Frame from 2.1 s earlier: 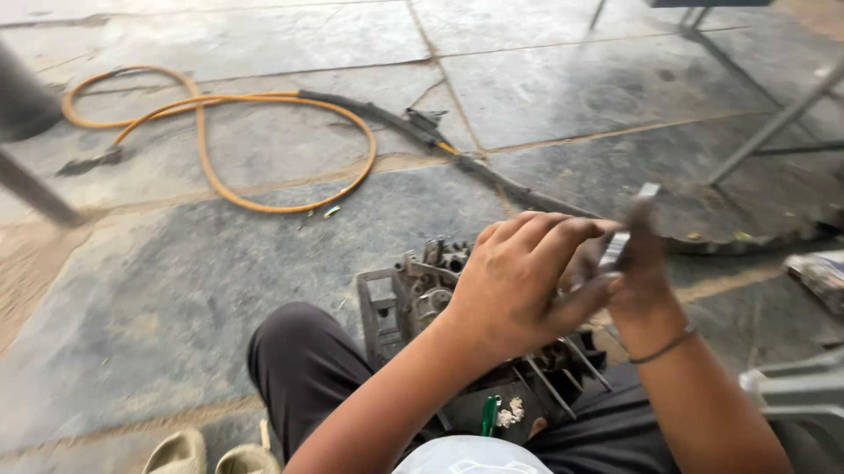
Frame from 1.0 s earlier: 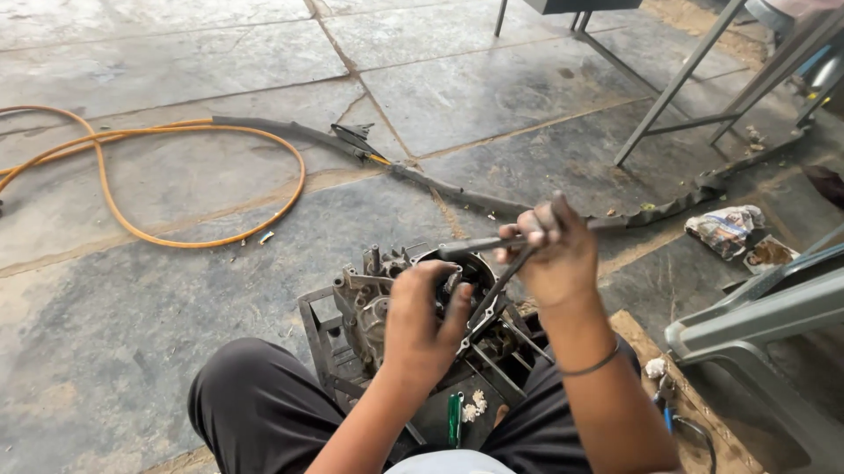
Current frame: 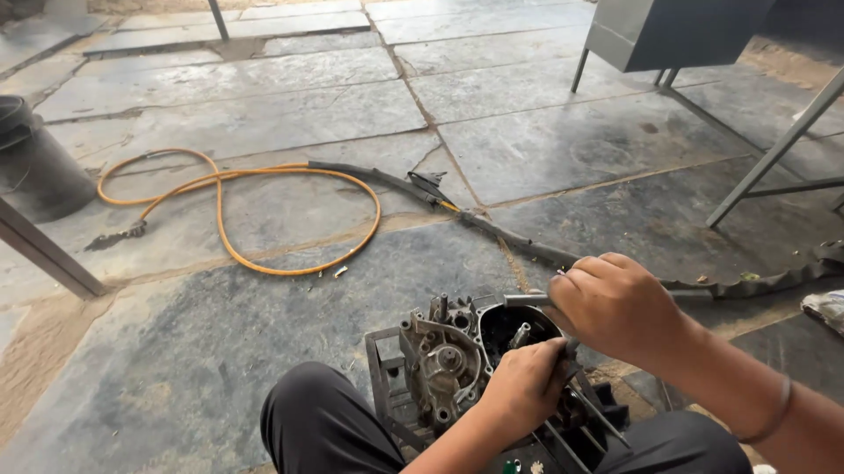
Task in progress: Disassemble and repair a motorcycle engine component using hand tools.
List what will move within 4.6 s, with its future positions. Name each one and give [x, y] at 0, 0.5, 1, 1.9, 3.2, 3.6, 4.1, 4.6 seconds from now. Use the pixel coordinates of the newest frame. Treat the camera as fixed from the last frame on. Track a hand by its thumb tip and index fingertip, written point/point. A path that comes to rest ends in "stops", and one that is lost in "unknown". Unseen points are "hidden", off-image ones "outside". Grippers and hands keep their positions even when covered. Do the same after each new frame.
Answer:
steel T-handle socket wrench: [570, 340] [582, 317] [590, 320] [600, 315] [547, 326] [591, 335] [615, 314] [589, 323]
left hand: [565, 367]/[567, 344] [559, 354]/[564, 330] [565, 354]/[569, 334] [575, 356]/[573, 335] [565, 341]/[555, 338] [584, 357]/[579, 334] [598, 339]/[595, 322] [597, 330]/[605, 322]
right hand: [547, 299]/[567, 294] [662, 294]/[633, 288] [564, 233]/[577, 240] [600, 228]/[616, 235] [518, 298]/[524, 280] [623, 345]/[623, 336] [607, 212]/[612, 228] [554, 293]/[577, 286]

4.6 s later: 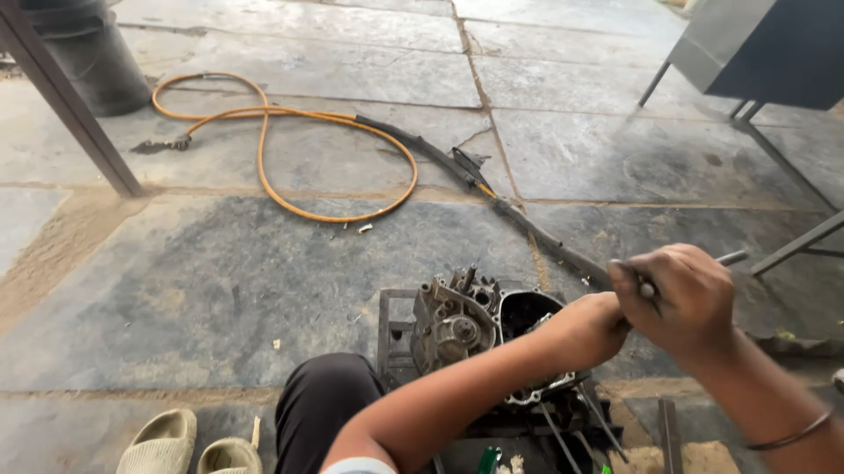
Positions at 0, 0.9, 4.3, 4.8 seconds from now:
steel T-handle socket wrench: [628, 311] [611, 332] hidden hidden
left hand: [632, 322]/[642, 316] [594, 352]/[601, 336] [521, 329]/[527, 321] [545, 306]/[546, 295]
right hand: [603, 271]/[628, 269] [747, 280]/[639, 327] unknown

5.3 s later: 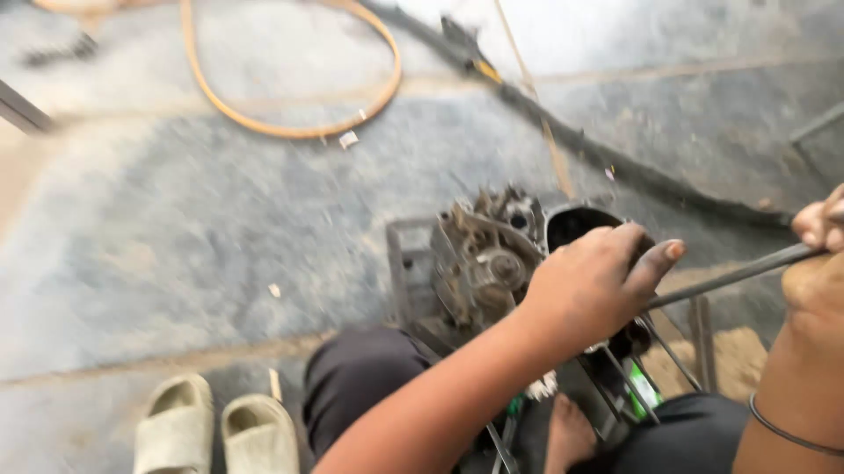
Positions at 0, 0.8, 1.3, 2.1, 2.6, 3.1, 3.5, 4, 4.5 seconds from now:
steel T-handle socket wrench: [725, 279] [663, 310] [675, 292] [689, 272] [700, 262] [707, 256] [710, 253] [722, 267] [704, 253]
motorcycle engine crankcase: [543, 276] [537, 308] [532, 311] [520, 316] [520, 314] [505, 329] [503, 344] [525, 297] [540, 280]
left hand: [674, 252]/[631, 262] [607, 239]/[607, 204] [524, 175]/[472, 137] [560, 217]/[542, 195] [579, 261]/[556, 234] [593, 270]/[573, 246] [580, 246]/[548, 248] [618, 260]/[598, 242] [650, 295]/[658, 269]
right hand: outside/[840, 248] [788, 200]/[753, 251] unknown

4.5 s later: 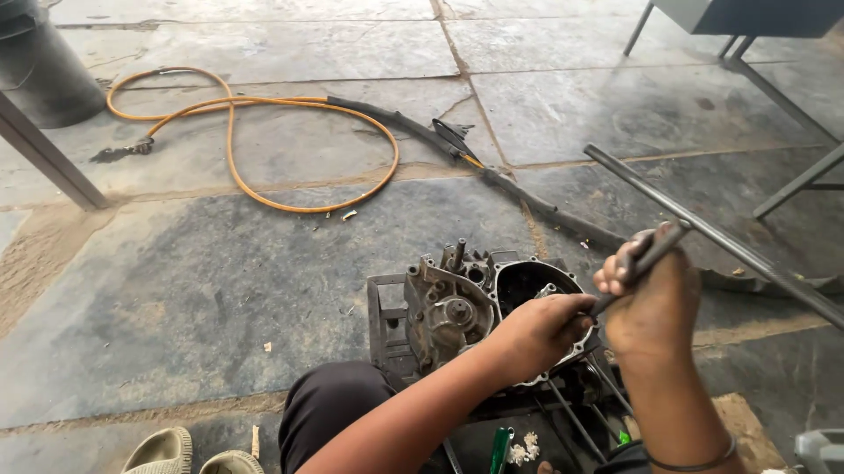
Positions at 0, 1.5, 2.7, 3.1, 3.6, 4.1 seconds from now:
left hand: [589, 326]/[596, 305] [592, 327]/[607, 292] [583, 324]/[592, 297] [577, 323]/[588, 302] [583, 333]/[590, 294] [585, 327]/[595, 294]
right hand: [675, 223]/[646, 250] [641, 248]/[641, 238] [638, 247]/[626, 252] [629, 260]/[649, 251] [661, 258]/[657, 256] [670, 244]/[625, 254]

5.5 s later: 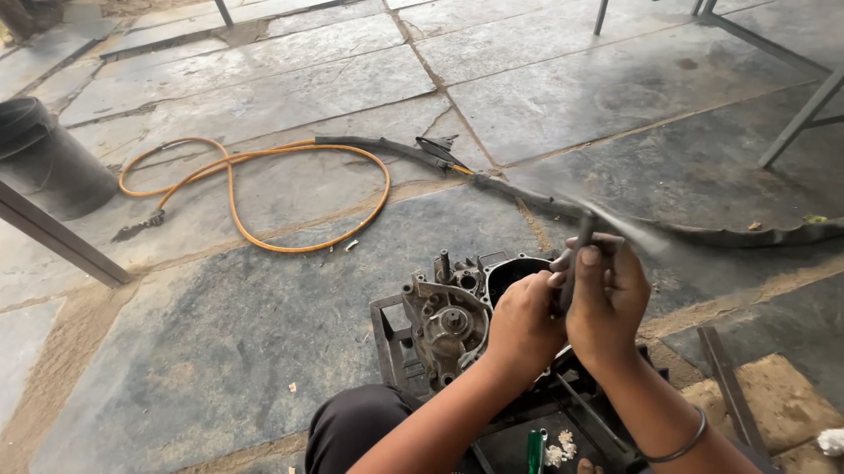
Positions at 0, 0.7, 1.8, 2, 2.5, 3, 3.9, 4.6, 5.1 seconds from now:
steel T-handle socket wrench: [570, 276] [609, 277] [732, 269] [753, 272] [791, 279] [779, 277] [769, 271] [767, 267] [756, 269]
left hand: [572, 309]/[558, 296] [573, 366]/[549, 349] [541, 358]/[554, 351] [538, 349]/[554, 349] [540, 349]/[543, 349] [538, 348]/[540, 348] [538, 349]/[545, 349] stops
right hand: [585, 249]/[573, 244] [672, 218]/[626, 227] outside outside outside outside outside outside outside

